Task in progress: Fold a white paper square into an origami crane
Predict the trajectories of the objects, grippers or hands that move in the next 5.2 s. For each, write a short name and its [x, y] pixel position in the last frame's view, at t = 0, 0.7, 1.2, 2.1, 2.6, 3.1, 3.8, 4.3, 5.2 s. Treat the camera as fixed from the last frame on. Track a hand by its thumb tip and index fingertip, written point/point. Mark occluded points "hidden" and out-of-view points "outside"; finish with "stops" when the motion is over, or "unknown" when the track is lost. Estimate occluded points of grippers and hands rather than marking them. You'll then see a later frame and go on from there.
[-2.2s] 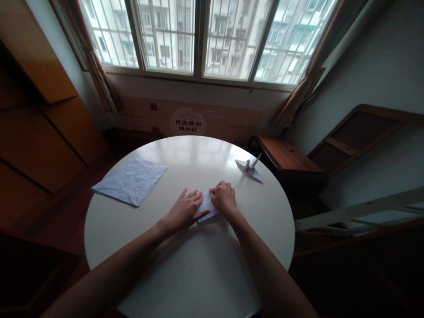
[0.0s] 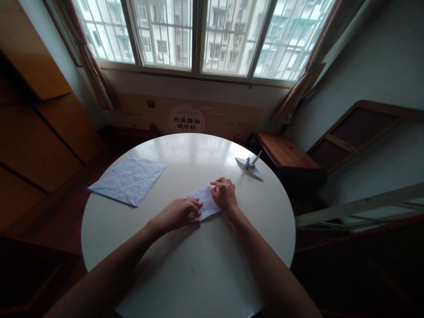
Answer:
folded white origami paper: [205, 202] [195, 190] stops
left hand: [201, 222]/[200, 220] [191, 207]/[194, 208] [192, 205]/[191, 210] [193, 206]/[191, 208] [191, 206]/[186, 210] [191, 205]/[191, 200] [190, 203]/[185, 207] [188, 196]/[187, 184] [187, 201]/[187, 182]
right hand: [214, 187]/[210, 185] [202, 203]/[192, 205] [206, 200]/[197, 203] [205, 195]/[198, 194] [203, 196]/[198, 195] [202, 196]/[197, 194] [203, 196]/[198, 194] [208, 190]/[202, 184] [207, 191]/[203, 181]

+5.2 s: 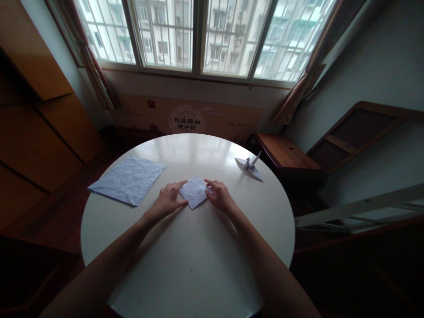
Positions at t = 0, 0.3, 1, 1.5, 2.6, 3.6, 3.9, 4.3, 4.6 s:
folded white origami paper: [194, 192] [193, 192] [195, 192] [196, 192] [195, 181] [187, 184] [187, 184] [188, 187] [189, 188]
left hand: [187, 201]/[187, 182] [187, 200]/[187, 183] [189, 201]/[191, 190] [189, 201]/[193, 190] [183, 188]/[188, 186] [191, 200]/[193, 201] [189, 199]/[191, 201] [194, 201]/[193, 204] [195, 204]/[194, 206]
right hand: [206, 191]/[203, 181] [206, 191]/[203, 181] [205, 193]/[201, 181] [206, 192]/[202, 179] [210, 183]/[202, 185] [201, 200]/[195, 199] [201, 197]/[198, 199] [206, 190]/[204, 193] [206, 189]/[205, 190]

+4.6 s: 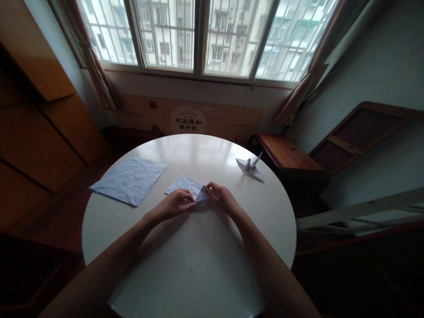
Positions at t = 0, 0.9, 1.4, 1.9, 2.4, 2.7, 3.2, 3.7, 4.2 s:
left hand: [196, 205]/[195, 207] [197, 209]/[197, 210] [194, 205]/[194, 206] [194, 206]/[194, 207] [193, 206]/[197, 204] [194, 207]/[197, 201] [194, 200]/[193, 202] [194, 199]/[193, 202] [203, 215]/[201, 217]
right hand: [207, 190]/[205, 191] [208, 191]/[205, 188] [206, 189]/[206, 187] [204, 193]/[204, 190] [202, 195]/[203, 188] [205, 190]/[205, 185] [202, 197]/[207, 203] [204, 190]/[207, 192] [212, 187]/[214, 189]

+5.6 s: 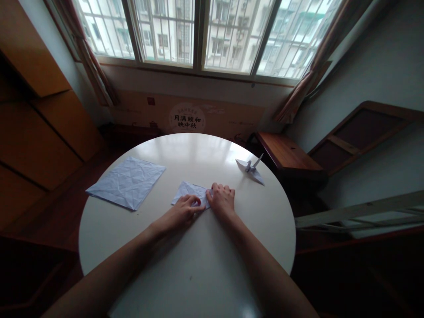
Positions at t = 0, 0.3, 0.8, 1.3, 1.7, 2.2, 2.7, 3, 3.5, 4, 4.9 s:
folded white origami paper: [193, 193] [192, 192] [193, 192] [190, 193] [187, 193] stops
left hand: [194, 215]/[209, 210] [202, 214]/[209, 210] [203, 216]/[210, 201] [201, 211]/[203, 202] [196, 205]/[201, 201] [195, 206]/[200, 202] [195, 207]/[195, 206] [194, 208]/[194, 206] [195, 208]/[192, 208] [193, 206]/[190, 210] [192, 205]/[190, 209]
right hand: [209, 191]/[213, 191] [208, 191]/[213, 190] [208, 191]/[212, 191] [215, 189]/[210, 184] [208, 198]/[200, 198] [221, 193]/[217, 194] [199, 206]/[195, 201] stops

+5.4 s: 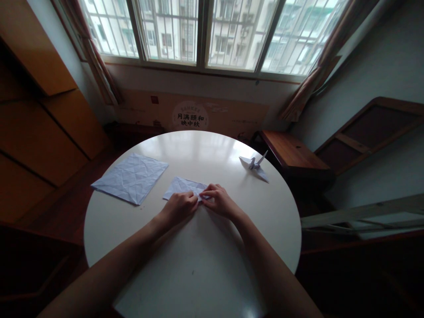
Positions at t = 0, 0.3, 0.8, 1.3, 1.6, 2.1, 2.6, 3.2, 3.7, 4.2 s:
left hand: [196, 202]/[193, 205] [192, 203]/[194, 204] [194, 203]/[200, 197] [198, 205]/[202, 195] [193, 204]/[197, 199] [190, 207]/[197, 194] [193, 205]/[198, 194] [192, 199]/[195, 200] [196, 200]/[193, 203] [205, 212]/[210, 197]
right hand: [202, 201]/[198, 197] [204, 201]/[197, 198] [204, 201]/[196, 197] [203, 202]/[196, 191] [198, 203]/[196, 193] [199, 204]/[196, 194] [203, 194]/[202, 181] [210, 189]/[204, 185] [206, 197]/[205, 202] [208, 189]/[208, 190]

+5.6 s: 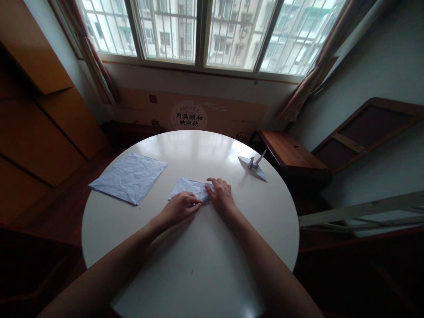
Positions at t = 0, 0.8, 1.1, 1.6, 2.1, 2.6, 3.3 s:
left hand: [200, 206]/[204, 205] [200, 204]/[203, 204] [196, 205]/[203, 203] [192, 206]/[206, 199] [193, 208]/[205, 207] stops

